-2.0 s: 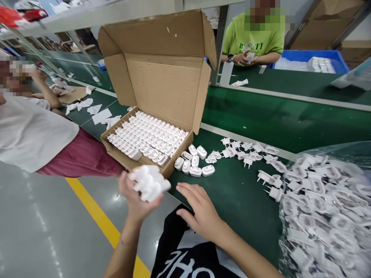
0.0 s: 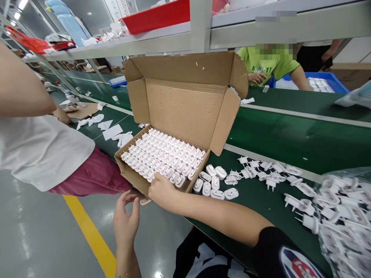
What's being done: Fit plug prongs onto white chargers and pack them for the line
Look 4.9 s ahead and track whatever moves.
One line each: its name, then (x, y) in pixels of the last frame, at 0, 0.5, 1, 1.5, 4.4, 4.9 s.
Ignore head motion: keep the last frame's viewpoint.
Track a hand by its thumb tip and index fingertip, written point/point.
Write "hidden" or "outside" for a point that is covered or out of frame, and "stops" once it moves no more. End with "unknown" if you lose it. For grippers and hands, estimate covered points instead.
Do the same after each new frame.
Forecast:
bunch of white chargers: (152, 177) (167, 186) stops
pair of white chargers: (224, 194) (224, 194) (223, 202) (219, 217) hidden hidden
left hand: (136, 197)/(129, 191) (210, 219)/(206, 201) (213, 207)/(214, 196) (221, 231)/(219, 205) unknown
right hand: (156, 194)/(158, 196) (230, 200)/(232, 180) (231, 206)/(226, 198) (226, 223)/(218, 206) (263, 162)/(257, 157) (298, 172)/(283, 172)

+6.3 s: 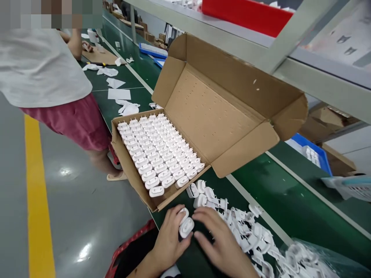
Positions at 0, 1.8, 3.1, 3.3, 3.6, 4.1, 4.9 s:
pair of white chargers: (185, 223) (166, 193) hidden hidden hidden hidden hidden
white charger body: hidden hidden (158, 201) (158, 201) (160, 199) (203, 251) (199, 257)
white two-pin plug cap: hidden hidden (128, 210) (133, 215) (115, 220) (189, 252) (227, 257)
left hand: (186, 229)/(187, 213) (158, 205)/(159, 200) (122, 205)/(124, 205) (129, 210)/(130, 208) (111, 216)/(111, 213) (183, 250)/(184, 228) (201, 261)/(202, 251)
right hand: (199, 229)/(191, 218) (180, 187)/(174, 183) (161, 187)/(160, 189) (166, 188)/(163, 190) (169, 187)/(166, 190) (216, 249)/(211, 247) (230, 260)/(225, 246)

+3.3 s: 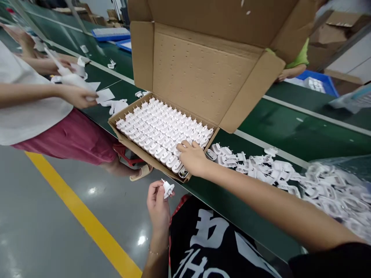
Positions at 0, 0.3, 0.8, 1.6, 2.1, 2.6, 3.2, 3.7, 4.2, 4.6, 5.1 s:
white charger body: (183, 172) (184, 167) (235, 194) (235, 199) (241, 201) (246, 203) (249, 200) (247, 216) (234, 207) (237, 191) (227, 190)
white two-pin plug cap: (168, 189) (155, 197) (225, 197) (257, 188) (262, 196) (254, 194) (251, 187) (241, 196) (228, 187) (231, 175) (221, 176)
white charger body: hidden hidden hidden hidden (279, 124) (279, 124) (279, 124) (279, 124) (279, 124) (279, 124) (255, 147)
left hand: (163, 186)/(163, 186) (151, 195)/(149, 193) (220, 198)/(214, 183) (237, 200)/(235, 194) (246, 204)/(242, 193) (246, 205)/(241, 195) (253, 199)/(239, 180) (240, 216)/(233, 206) (230, 219)/(225, 192) (232, 202)/(225, 179) (226, 200)/(220, 181)
right hand: (185, 161)/(184, 163) (189, 155)/(187, 160) (246, 189)/(242, 190) (262, 188)/(253, 182) (266, 197)/(262, 192) (263, 196)/(260, 193) (261, 196)/(264, 181) (246, 226)/(258, 202) (236, 220)/(235, 191) (269, 147)/(265, 128) (252, 152)/(248, 142)

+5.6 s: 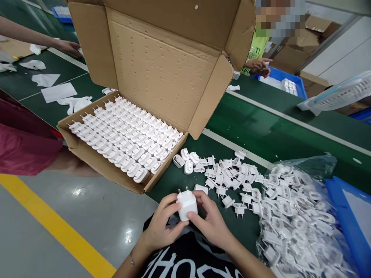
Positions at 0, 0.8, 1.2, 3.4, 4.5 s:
white charger body: (188, 208) (192, 176) (163, 206) (172, 181) (172, 181)
white two-pin plug cap: (185, 197) (198, 171) (148, 209) hidden (173, 183)
white charger body: (188, 167) (188, 167) (188, 167) hidden (221, 218)
white two-pin plug cap: hidden (172, 184) (172, 184) (224, 213) (255, 219)
left hand: (181, 219)/(180, 204) (162, 207)/(160, 199) (150, 211)/(148, 193) unknown
right hand: (190, 213)/(189, 195) (194, 180)/(196, 172) (178, 219)/(178, 186) (235, 216)/(224, 200) (262, 221)/(252, 216)

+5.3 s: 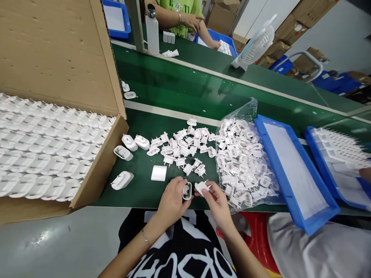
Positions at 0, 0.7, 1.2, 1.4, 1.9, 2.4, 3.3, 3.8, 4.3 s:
white charger body: (187, 191) (182, 192) (182, 192) (184, 192) (154, 192) (149, 180) stops
white two-pin plug cap: (201, 188) (184, 190) (184, 191) (185, 192) (154, 191) (149, 180) stops
white charger body: (123, 153) (123, 153) (123, 153) (123, 153) (123, 153) (123, 153) (128, 156) (118, 169) (173, 188)
white two-pin plug cap: (130, 95) (130, 95) (130, 95) (130, 95) (130, 95) (171, 104) (185, 129) (214, 120) hidden
white two-pin plug cap: (125, 86) (125, 86) (125, 86) (125, 86) (125, 86) (125, 86) (125, 86) (125, 86) (195, 104)
left hand: (189, 196)/(187, 182) (183, 196)/(179, 178) (182, 200)/(182, 187) (179, 197)/(183, 192) (153, 196)/(154, 188) (132, 203)/(122, 200) (120, 149)/(125, 152) (122, 179)/(109, 175) (169, 192)/(172, 185)
right hand: (203, 188)/(202, 187) (188, 191)/(182, 188) (188, 194)/(182, 191) (188, 193)/(182, 189) (180, 151)/(175, 142) (172, 111)/(175, 104) (183, 122)/(184, 128) (208, 119)/(207, 122) (195, 110)/(195, 110)

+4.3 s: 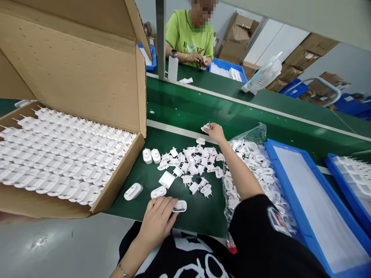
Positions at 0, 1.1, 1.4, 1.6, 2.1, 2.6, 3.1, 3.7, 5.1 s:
white charger body: (179, 206) (184, 207) (184, 208) (183, 210) (184, 210) (185, 211) (167, 203) (160, 199) (160, 199)
white two-pin plug cap: (205, 128) (191, 211) (181, 212) (180, 212) (179, 212) (181, 211) (167, 202) (160, 199) (160, 199)
left hand: (175, 209)/(178, 202) (178, 214)/(180, 204) (179, 215)/(181, 203) (179, 215)/(181, 203) (178, 214)/(181, 205) (178, 215)/(180, 211) (164, 209)/(162, 202) (142, 221)/(140, 220) unknown
right hand: (205, 131)/(206, 131) (194, 212)/(192, 203) (191, 213)/(186, 209) (186, 213)/(182, 210) (185, 211)/(180, 210) (183, 211)/(181, 211) (201, 192)/(199, 178) (212, 151)/(213, 148) unknown

